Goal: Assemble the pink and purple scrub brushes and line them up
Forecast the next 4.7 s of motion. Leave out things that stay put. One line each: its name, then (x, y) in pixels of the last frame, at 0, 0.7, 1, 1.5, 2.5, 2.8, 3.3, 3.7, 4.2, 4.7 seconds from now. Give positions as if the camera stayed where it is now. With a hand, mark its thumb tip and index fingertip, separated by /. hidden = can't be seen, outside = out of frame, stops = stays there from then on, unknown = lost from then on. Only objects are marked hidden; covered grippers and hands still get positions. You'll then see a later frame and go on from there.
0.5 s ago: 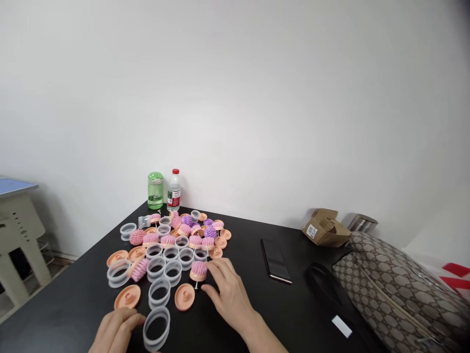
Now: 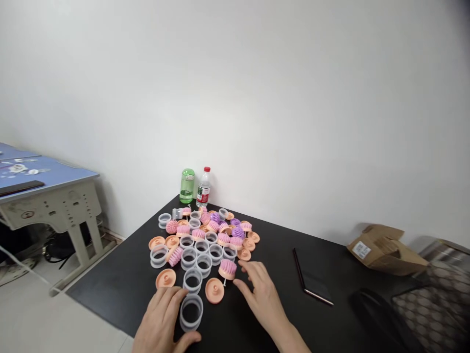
large clear plastic brush body: (191, 313) (206, 310) (226, 262) (239, 250) (243, 261) (234, 250) (241, 264) stops
large pink bristle brush head: (228, 269) (234, 274) (236, 272) (254, 264) (278, 262) (276, 263) (259, 271) (258, 274) (256, 279) (256, 278)
left hand: (199, 331)/(188, 293) (201, 316)/(209, 286) (221, 270)/(229, 247) (242, 258)/(241, 239) (248, 279)/(247, 252) (227, 257)/(240, 242) (246, 278)/(251, 254) (248, 286)/(251, 259) (251, 284)/(247, 266) (252, 286)/(248, 263)
right hand: (236, 278)/(234, 266) (238, 279)/(237, 277) (233, 282)/(236, 261) (249, 273)/(249, 259) (273, 266)/(274, 252) (271, 263)/(273, 253) (250, 282)/(255, 259) (248, 285)/(252, 260) (249, 283)/(250, 265) (257, 286)/(249, 275)

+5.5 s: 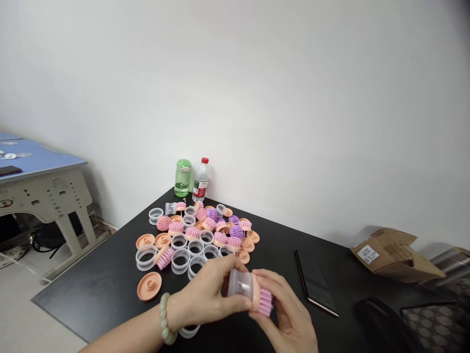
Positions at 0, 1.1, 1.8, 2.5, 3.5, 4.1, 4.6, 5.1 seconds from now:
large pink bristle brush head: (262, 299) (261, 300) (261, 293) (263, 290) (262, 292) (257, 285) stops
left hand: (255, 309)/(248, 283) (257, 317)/(251, 283) (254, 311)/(247, 278) (245, 304)/(246, 276) (238, 291)/(255, 297) (238, 295)/(245, 274) (234, 293)/(244, 276) (236, 293)/(248, 287)
right hand: (252, 306)/(255, 283) (255, 310)/(256, 283) (252, 301)/(253, 280) (252, 299)/(258, 274) (269, 273)/(246, 281) (253, 303)/(258, 260) (262, 283)/(252, 266) (251, 294)/(253, 266)

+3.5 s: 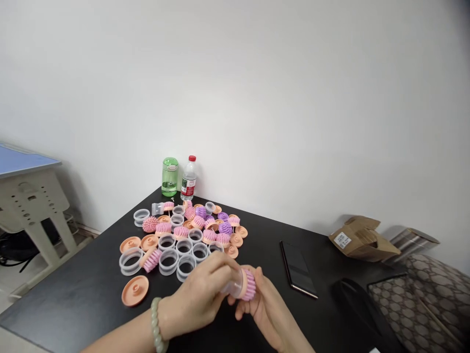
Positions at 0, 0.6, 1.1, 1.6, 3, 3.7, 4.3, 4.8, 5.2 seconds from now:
large clear plastic brush body: (234, 284) (227, 274) (226, 277) (228, 281) (232, 271) (237, 280) (243, 288) (234, 285) (232, 292)
large pink bristle brush head: (248, 284) (244, 278) (244, 278) (244, 280) (215, 265) (220, 272) (225, 288) (218, 272) (216, 284)
large peach round lid: hidden hidden hidden hidden (249, 279) (246, 282) (250, 291) (244, 290) (244, 297)
left hand: (226, 287)/(241, 290) (226, 290)/(232, 269) (223, 289)/(231, 271) (224, 288)/(235, 281) (236, 295)/(226, 257) (241, 305)/(228, 266) (245, 309)/(244, 286) (238, 282)/(225, 275) (237, 269)/(225, 283)
right hand: (255, 266)/(233, 275) (239, 296)/(245, 254) (249, 276)/(240, 260) (238, 288)/(240, 261) (242, 288)/(249, 260) (238, 300)/(243, 265) (245, 281)/(237, 289) (239, 308)/(238, 268) (247, 298)/(237, 291)

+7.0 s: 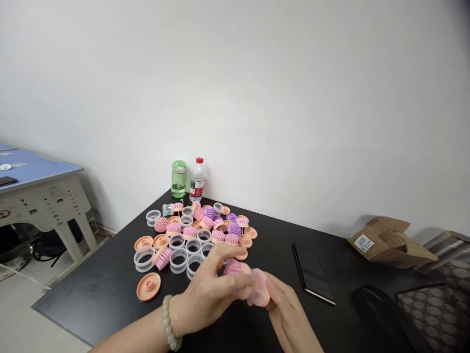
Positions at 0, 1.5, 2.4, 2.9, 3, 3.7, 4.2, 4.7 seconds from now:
large clear plastic brush body: (256, 286) hidden (321, 234) (320, 228) (320, 227) (321, 232) stops
large pink bristle brush head: (236, 273) (239, 281) (324, 228) (323, 223) (322, 221) (324, 227) stops
large peach round lid: (265, 291) (254, 285) (317, 237) (318, 231) (317, 230) (318, 236) stops
small clear plastic brush body: hidden hidden hidden (226, 245) (226, 245) (222, 256) (219, 286) (236, 278)
left hand: (244, 290)/(257, 281) (245, 297)/(243, 260) unknown
right hand: (261, 272)/(249, 289) (246, 287)/(242, 263) (320, 230)/(326, 230) (325, 227)/(331, 224) (316, 231)/(320, 226) (229, 260)/(223, 257) (227, 284)/(228, 291) (237, 243)/(233, 235)

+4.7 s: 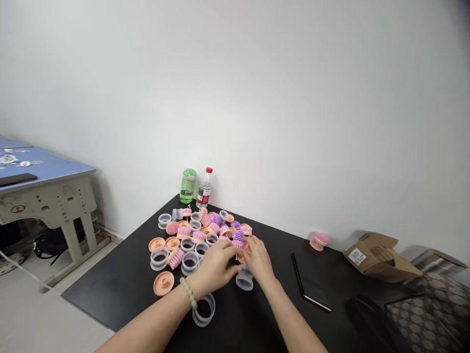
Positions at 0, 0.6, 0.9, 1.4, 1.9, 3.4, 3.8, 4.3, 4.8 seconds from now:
small clear plastic brush body: (245, 279) (238, 286) (227, 258) (235, 258) (239, 264) (241, 265) (240, 263) (240, 264) (242, 273)
small pink bristle brush head: (238, 246) (237, 254) (245, 248) (265, 265) (252, 274) (253, 272) (253, 271) (253, 270) (256, 278)
left hand: (238, 269)/(244, 259) (236, 288)/(242, 287) (240, 259)/(236, 251) (229, 241)/(237, 256) (231, 245)/(240, 263) (253, 277)/(246, 258) (252, 275)/(244, 256) (253, 281)/(243, 259) (250, 282)/(249, 272)
right hand: (242, 249)/(239, 241) (236, 255)/(235, 256) (243, 248)/(246, 238) (266, 268)/(266, 255) (251, 279)/(254, 263) (251, 275)/(255, 254) (253, 274)/(260, 249) (250, 274)/(255, 251) (255, 264)/(248, 258)

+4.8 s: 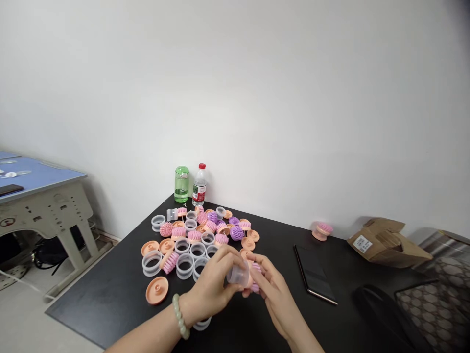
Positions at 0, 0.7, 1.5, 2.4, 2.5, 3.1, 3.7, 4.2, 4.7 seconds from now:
small clear plastic brush body: (238, 275) (237, 268) (219, 241) (230, 252) (233, 252) (234, 263) (239, 265) stops
small pink bristle brush head: (254, 277) (249, 267) (210, 229) (215, 246) (217, 247) (223, 261) stops
small peach round lid: (246, 255) (246, 255) (246, 255) (254, 263) (257, 262) (248, 265) (250, 266) (249, 268) (248, 270)
left hand: (247, 284)/(245, 272) (232, 274)/(245, 267) (217, 236)/(216, 225) (229, 251)/(224, 238) (231, 254)/(225, 242) (242, 277)/(231, 257) (245, 276)/(236, 257) (245, 281)/(235, 257) (244, 280)/(233, 258)
right hand: (252, 264)/(244, 257) (244, 271)/(245, 257) (222, 294)/(217, 273) (258, 264)/(255, 252) (261, 264)/(260, 251) (254, 275)/(256, 258) (249, 273)/(248, 253) (246, 276)/(249, 253) (245, 280)/(248, 256)

